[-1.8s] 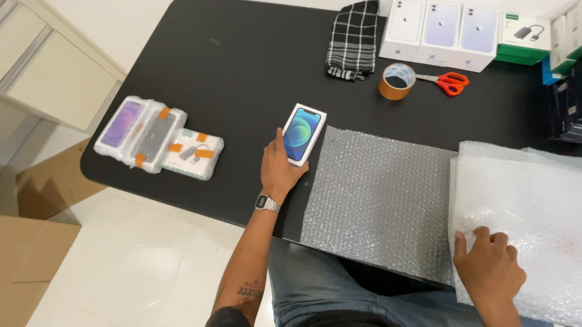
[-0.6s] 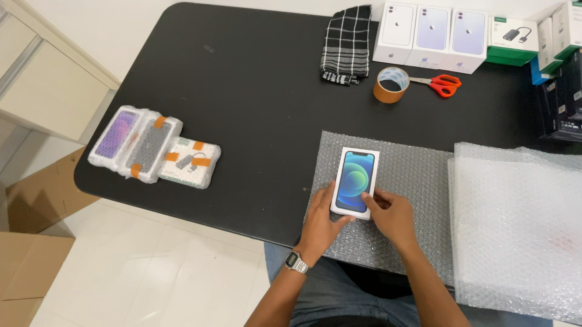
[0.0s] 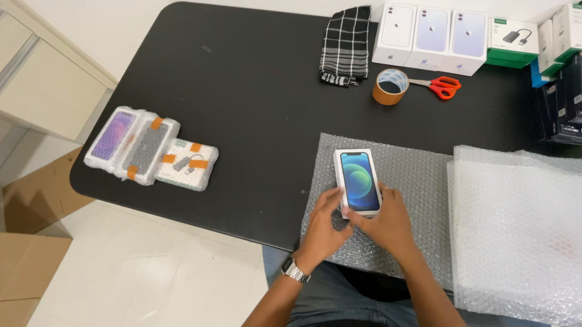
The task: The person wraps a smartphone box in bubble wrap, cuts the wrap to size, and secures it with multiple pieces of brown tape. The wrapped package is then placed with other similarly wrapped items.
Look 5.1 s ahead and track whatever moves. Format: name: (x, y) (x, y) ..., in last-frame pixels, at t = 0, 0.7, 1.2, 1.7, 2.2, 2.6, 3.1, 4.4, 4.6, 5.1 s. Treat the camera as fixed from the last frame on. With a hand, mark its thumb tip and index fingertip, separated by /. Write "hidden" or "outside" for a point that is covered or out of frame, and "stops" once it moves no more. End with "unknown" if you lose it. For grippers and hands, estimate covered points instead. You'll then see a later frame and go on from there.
white smartphone box with blue phone picture: (358, 182) (366, 178) (367, 175) stops
orange-handled scissors: (436, 86) (436, 86) (436, 86) (436, 86) (436, 86) (436, 86) (436, 86) (446, 321) outside outside
left hand: (352, 226)/(342, 189) (345, 195)/(325, 161) (343, 192)/(330, 175) (341, 189)/(331, 174) (341, 186)/(327, 170) (341, 187)/(327, 170) (339, 189)/(326, 169) (395, 272)/(396, 267) (394, 281)/(399, 269) (396, 274)/(405, 269)
right hand: (345, 209)/(378, 186) (374, 207)/(381, 163) (382, 203)/(394, 163) (382, 203)/(392, 165) (379, 198)/(387, 162) (378, 199)/(388, 163) (437, 108)/(441, 97) outside/(423, 313) outside outside

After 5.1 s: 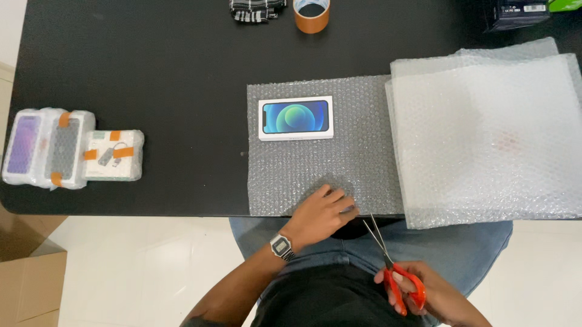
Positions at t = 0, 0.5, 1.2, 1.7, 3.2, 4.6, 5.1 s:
orange-handled scissors: (390, 266) (384, 261) (376, 251) (372, 250) (367, 228) (363, 209) (365, 204)
left hand: (348, 215)/(357, 208) (354, 209)/(354, 209) (355, 210)/(358, 206) (357, 207)/(359, 207) (348, 201)/(351, 199) (346, 187)/(347, 183) (350, 178)/(351, 170)
right hand: (388, 269)/(375, 285) (380, 261)/(368, 276) (364, 257)/(360, 265) (359, 250)/(365, 264) (352, 232)/(363, 248) (349, 219)/(352, 219) (354, 216)/(354, 216)

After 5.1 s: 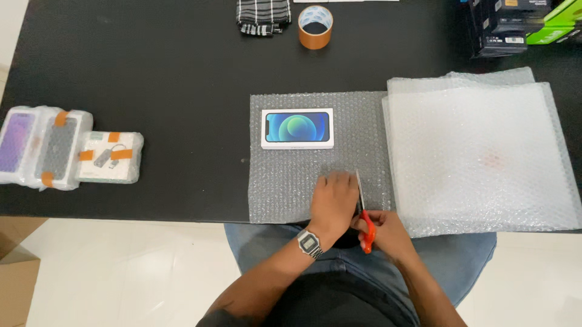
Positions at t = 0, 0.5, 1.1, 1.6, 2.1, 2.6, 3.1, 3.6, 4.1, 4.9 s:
bubble wrap sheet: (314, 157) (313, 158) (312, 159) (309, 158) (305, 159) (303, 160) (303, 159) (301, 158) stops
orange-handled scissors: (365, 212) (362, 206) (363, 201) (367, 199) (363, 185) (364, 187) (363, 177) (362, 165) (362, 167) (358, 152)
left hand: (349, 186)/(351, 178) (352, 188)/(346, 189) (348, 187)/(345, 185) (348, 169)/(348, 174) (350, 174)/(346, 176) (348, 165)/(345, 168) (350, 165)/(347, 169) (348, 167)/(347, 168) (347, 162)/(343, 165) (347, 158)/(340, 159)
right hand: (352, 223)/(352, 224) (352, 217)/(352, 222) (351, 212)/(351, 215) (355, 210)/(354, 214) (353, 196)/(354, 201) (352, 198)/(357, 205) (349, 187)/(352, 195) (350, 175)/(354, 184) (350, 168)/(353, 183) (345, 151)/(349, 169)

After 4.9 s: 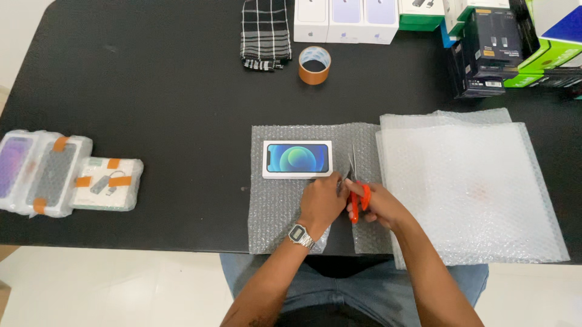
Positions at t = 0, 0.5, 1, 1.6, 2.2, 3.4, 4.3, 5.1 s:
bubble wrap sheet: (297, 186) (297, 186) (297, 186) (296, 187) (295, 187) (314, 193) stops
orange-handled scissors: (356, 181) (355, 177) (356, 178) (356, 164) (354, 160) (473, 193) outside (477, 156)
stack of bubble wrap sheets: (467, 189) (467, 189) (467, 189) (467, 189) (467, 189) (472, 191) outside (543, 148)
bubble wrap offcut: hidden hidden hidden hidden (367, 211) (381, 175) (552, 180) (534, 178)
left hand: (344, 186)/(338, 187) (341, 186)/(338, 185) (342, 188)/(337, 187) (340, 186)/(336, 185) (341, 189)/(339, 186) (407, 222)/(400, 196) (534, 222)/(534, 191) (491, 191)/(484, 178)
right hand: (343, 180)/(347, 197) (343, 174)/(348, 194) (345, 174)/(349, 195) (348, 154)/(349, 178) (343, 157)/(348, 173) (445, 213)/(480, 194) outside (484, 185)/(472, 160)

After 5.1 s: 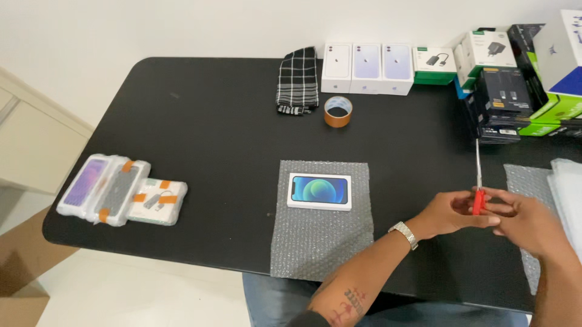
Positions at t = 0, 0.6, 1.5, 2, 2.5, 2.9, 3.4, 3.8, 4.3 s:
white smartphone box with blue phone picture: (319, 192) (322, 187) (323, 187) (335, 192) (338, 190) stops
bubble wrap sheet: (323, 219) (323, 219) (323, 219) (323, 219) (334, 221) stops
orange-handled scissors: (478, 189) (473, 186) (464, 186) stops
left hand: (491, 221)/(487, 211) (306, 205)/(297, 160) (301, 207)/(298, 168) (313, 212)/(310, 172) (330, 198)/(322, 154) (330, 197)/(324, 154) (327, 193)/(327, 171) (327, 192)/(327, 170) (329, 206)/(326, 171)
right hand: (490, 218)/(478, 195) (477, 200)/(498, 199) (344, 213)/(362, 177) (360, 218)/(370, 182) (347, 191)/(348, 161) (345, 191)/(348, 161) (349, 187)/(350, 174) (348, 198)/(350, 170) (349, 196)/(350, 171)

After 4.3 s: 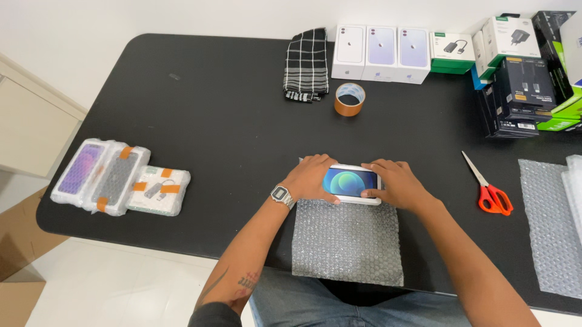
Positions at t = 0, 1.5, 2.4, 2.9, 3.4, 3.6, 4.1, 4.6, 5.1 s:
white smartphone box with blue phone picture: (349, 183) (350, 184) (353, 203) (356, 215) (355, 206) stops
bubble wrap sheet: (347, 222) (347, 223) (350, 238) (352, 243) (348, 239) (347, 236) (355, 221) (356, 208) (359, 208)
left hand: (341, 204)/(337, 168) (341, 205)/(341, 167) (334, 214)/(338, 202) (336, 225)/(338, 220) (340, 210)/(342, 207) (339, 206)/(348, 205) (355, 223)/(344, 213) (343, 211)/(340, 208) (340, 202)/(345, 205)
right hand: (362, 194)/(363, 168) (363, 193)/(365, 166) (371, 214)/(369, 205) (374, 227)/(369, 221) (373, 231)/(375, 227) (346, 290)/(347, 270) (357, 243)/(362, 241) (365, 199)/(370, 199) (380, 204)/(387, 200)

